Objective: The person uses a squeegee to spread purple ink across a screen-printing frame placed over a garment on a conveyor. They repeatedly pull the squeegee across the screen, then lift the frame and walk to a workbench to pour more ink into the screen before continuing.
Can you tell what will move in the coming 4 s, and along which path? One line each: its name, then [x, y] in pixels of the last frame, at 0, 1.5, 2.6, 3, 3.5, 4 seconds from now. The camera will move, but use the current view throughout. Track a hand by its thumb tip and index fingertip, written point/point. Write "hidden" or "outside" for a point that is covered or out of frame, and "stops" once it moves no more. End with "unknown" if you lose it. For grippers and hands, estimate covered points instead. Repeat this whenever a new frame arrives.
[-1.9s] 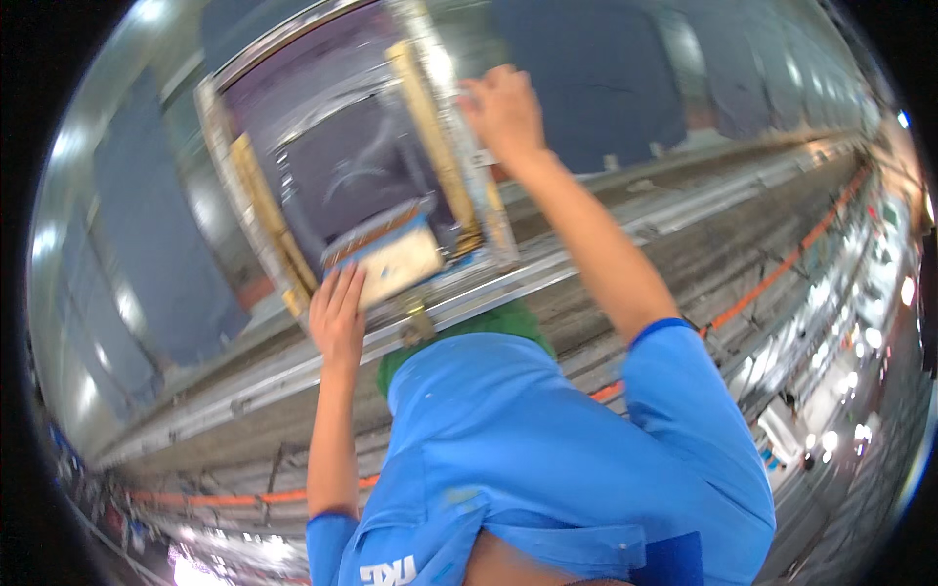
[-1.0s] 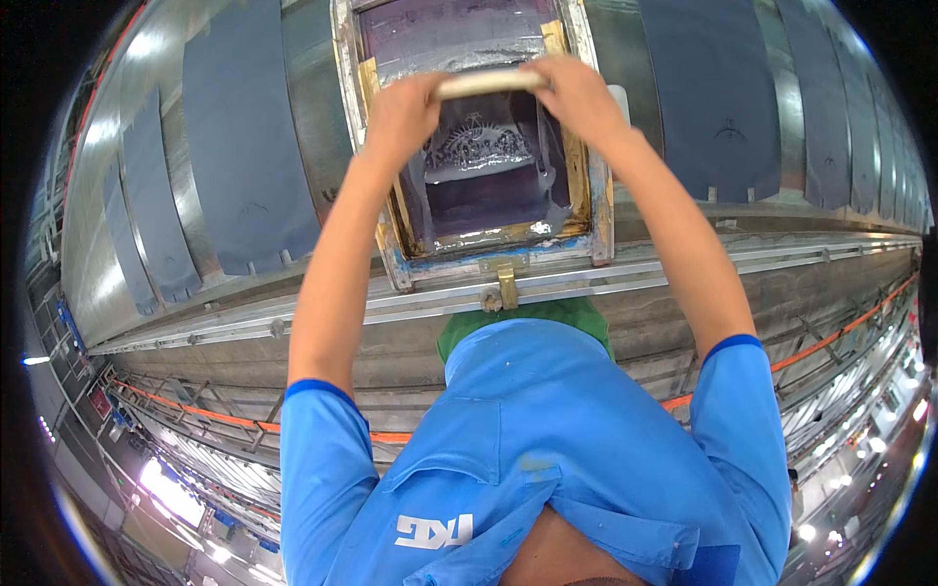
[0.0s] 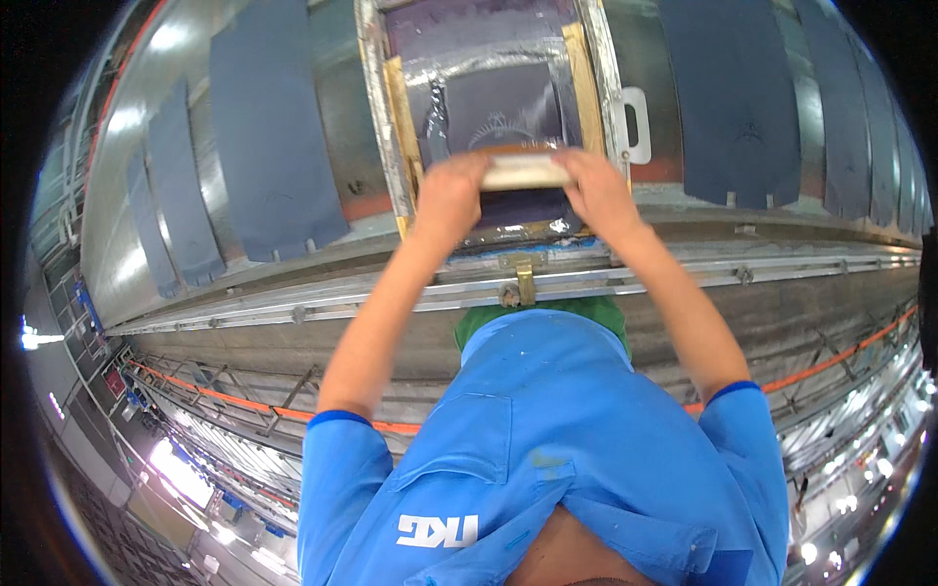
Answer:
wooden squeegee with blue and orange blade: [522, 171] [338, 262] [302, 144] [321, 214] [327, 204] [332, 234]
metal screen-printing frame with purple mesh: [495, 114] [292, 177] [277, 164] [277, 164] [277, 164] [293, 171]
left hand: [469, 180]/[488, 159] [323, 287]/[319, 265] [275, 165]/[279, 148] [294, 227]/[298, 210] [299, 218]/[308, 201] [316, 254]/[315, 232]
right hand: [569, 185]/[557, 157] [413, 106]/[419, 97] [337, 140]/[323, 123] [359, 217]/[341, 197] [362, 211]/[349, 192] [414, 102]/[422, 95]

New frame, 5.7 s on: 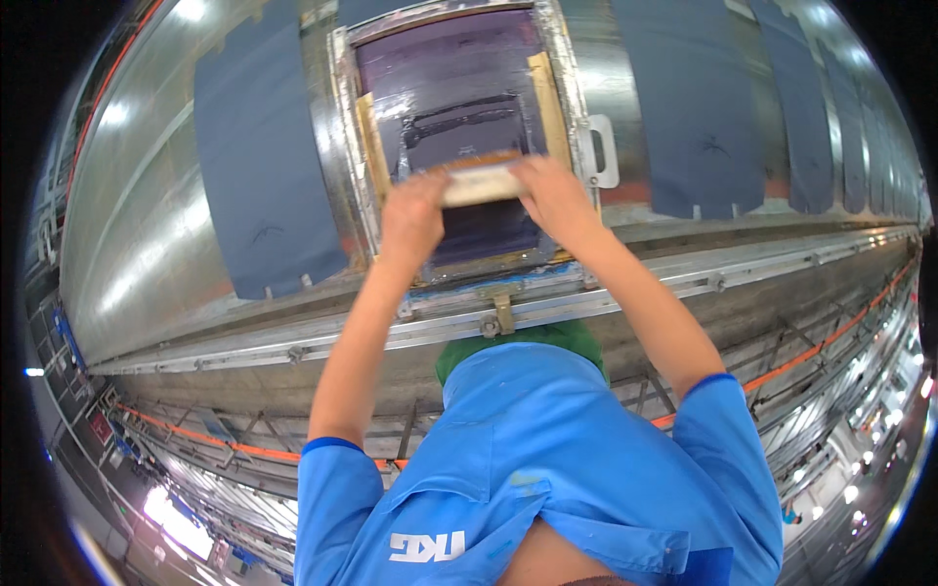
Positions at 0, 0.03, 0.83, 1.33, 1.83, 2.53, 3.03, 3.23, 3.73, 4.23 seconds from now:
wooden squeegee with blue and orange blade: [481, 183] [480, 197] [494, 194] [503, 210] [502, 237] [309, 286] [300, 283] [274, 212] [288, 269] [287, 264]
metal screen-printing frame with purple mesh: [465, 139] [465, 139] [465, 139] [465, 139] [468, 150] [267, 207] [281, 206] [260, 209] stops
left hand: [431, 192]/[445, 170] [434, 209]/[449, 188] [441, 203]/[457, 183] [452, 221]/[468, 200] [468, 261]/[481, 236] [298, 316]/[291, 291] [282, 302]/[283, 281] [252, 232]/[256, 211] [262, 277]/[267, 260] [263, 275]/[269, 259]
right hand: [524, 187]/[513, 161] [528, 205]/[516, 179] [538, 197]/[527, 170] [544, 218]/[536, 194] [596, 100]/[593, 94] [361, 152]/[367, 147] [360, 162]/[371, 153] [296, 192]/[300, 169] [319, 272]/[305, 253] [321, 267]/[305, 249]

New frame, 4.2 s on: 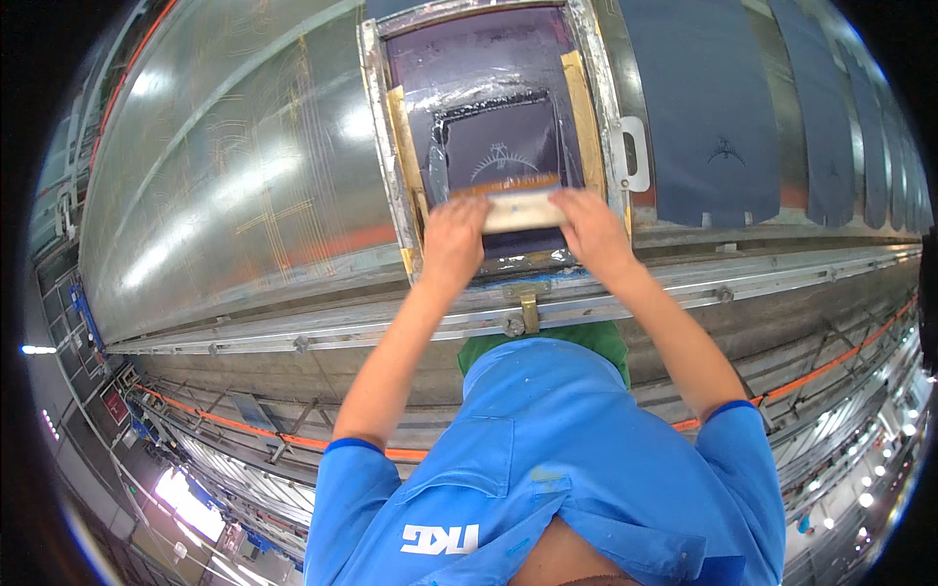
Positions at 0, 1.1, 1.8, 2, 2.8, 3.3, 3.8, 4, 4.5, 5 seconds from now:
wooden squeegee with blue and orange blade: [517, 208] [514, 194] [522, 248] [518, 257] [434, 162] [533, 259] [435, 232] [394, 217] [601, 150] [809, 332]
metal screen-printing frame with purple mesh: [495, 132] [495, 132] [493, 131] [494, 133] [495, 125] [489, 136] [495, 127] [487, 123] [740, 182] [810, 372]
left hand: [468, 220]/[487, 199] [467, 202]/[483, 183] [487, 271]/[502, 244] [479, 285]/[492, 254] [452, 204]/[428, 181] [497, 290]/[517, 260] [424, 273]/[413, 255] [376, 234]/[382, 223] [583, 166]/[575, 155] [807, 338]/[793, 307]
right hand: [566, 218]/[555, 193] [596, 185]/[601, 161] [630, 109]/[627, 104] [633, 109]/[630, 104] [625, 108]/[621, 99] [625, 111]/[622, 102] [630, 110]/[628, 102] [636, 112]/[631, 101] [806, 291]/[820, 269] [768, 436]/[775, 433]

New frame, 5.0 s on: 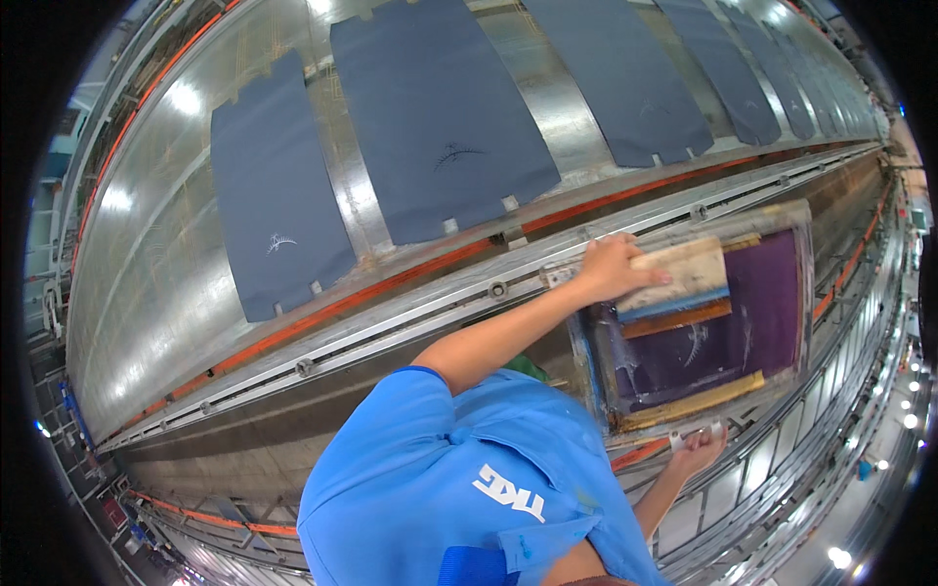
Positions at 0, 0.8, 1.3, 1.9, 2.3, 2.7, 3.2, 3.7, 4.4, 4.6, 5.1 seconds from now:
wooden squeegee with blue and orange blade: [673, 283] [758, 257] [776, 258] [785, 250] [811, 230] [821, 241] [819, 256] [814, 235] [834, 223] [843, 222] [845, 206]
metal screen-printing frame with purple mesh: [701, 325] [753, 275] [772, 277] [797, 281] [820, 253] [832, 264] [839, 273] [833, 247] [848, 239] [855, 237] [853, 216]
left hand: [666, 286]/[642, 269] [762, 253]/[742, 239] [781, 255]/[761, 241] [790, 247]/[769, 241] [814, 229]/[797, 223] [823, 235]/[809, 235] [821, 245]/[808, 247] [816, 227]/[807, 232] [836, 217]/[828, 219] [844, 216]/[836, 218] [846, 202]/[839, 205]
right hand: [713, 434]/[726, 426] [760, 397]/[756, 396] [765, 387]/[766, 386] [795, 367]/[796, 367] [825, 338]/[825, 336] [833, 343]/[836, 345] [838, 331]/[841, 331] [842, 295]/[844, 293] [852, 286]/[855, 288] [858, 283]/[861, 284] [861, 259]/[862, 259]

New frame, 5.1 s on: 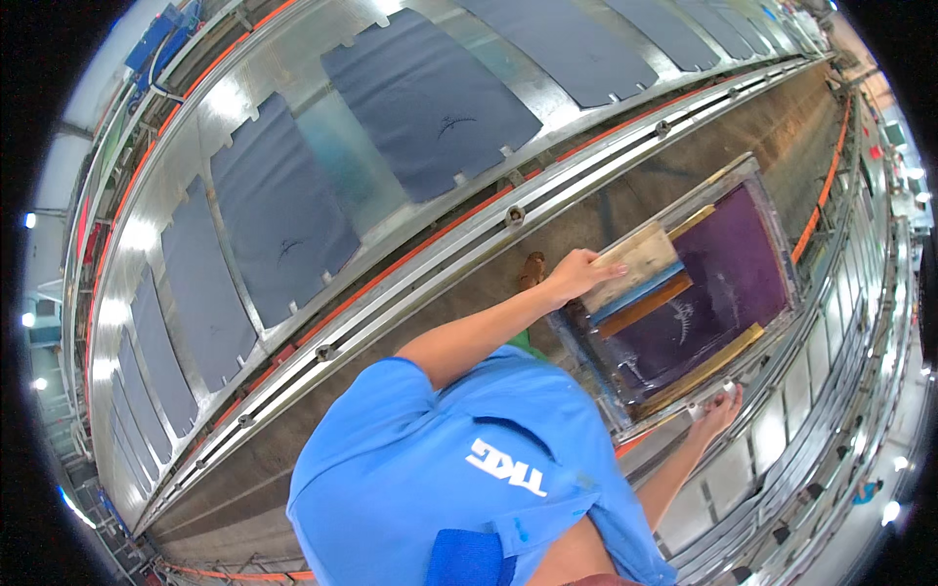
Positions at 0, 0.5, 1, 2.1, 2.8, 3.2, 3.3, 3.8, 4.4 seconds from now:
wooden squeegee with blue and orange blade: [633, 275] [712, 203] [762, 174] [807, 120] [819, 112] [816, 104] [819, 100] [824, 96] [810, 66]
metal screen-printing frame with purple mesh: [686, 297] [743, 240] [782, 206] [819, 150] [829, 131] [830, 120] [833, 119] [836, 117] [816, 70]
left hand: [626, 269]/[610, 273] [713, 196]/[691, 206] [759, 166]/[742, 172] [806, 114]/[795, 120] [818, 107]/[810, 112] [814, 97]/[808, 103] [817, 94]/[811, 100] [823, 91]/[817, 94] [809, 61]/[804, 66]
right hand: [731, 390]/[742, 384] [776, 336]/[782, 331] [805, 291]/[809, 286] [841, 216]/[843, 214] [852, 181]/[853, 179] [852, 162]/[854, 162] [855, 162]/[857, 162] [853, 160]/[855, 162] [837, 99]/[837, 96]

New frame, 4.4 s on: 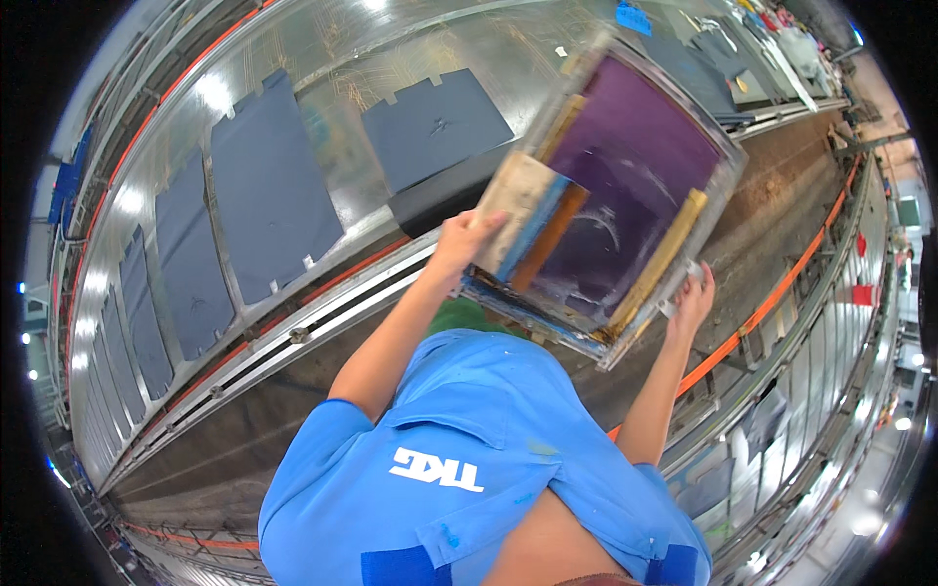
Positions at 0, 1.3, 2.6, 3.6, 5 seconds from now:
wooden squeegee with blue and orange blade: [526, 220] [412, 166] [377, 122] stops
metal screen-printing frame with purple mesh: [604, 202] [444, 109] [460, 71] [448, 71] [445, 66]
left hand: [503, 213]/[501, 222] [393, 179]/[406, 186] [372, 134]/[390, 142] stops
right hand: [691, 273]/[702, 260] [536, 68]/[532, 65] [579, 57]/[582, 72] [573, 46]/[579, 65] [571, 46]/[579, 65]

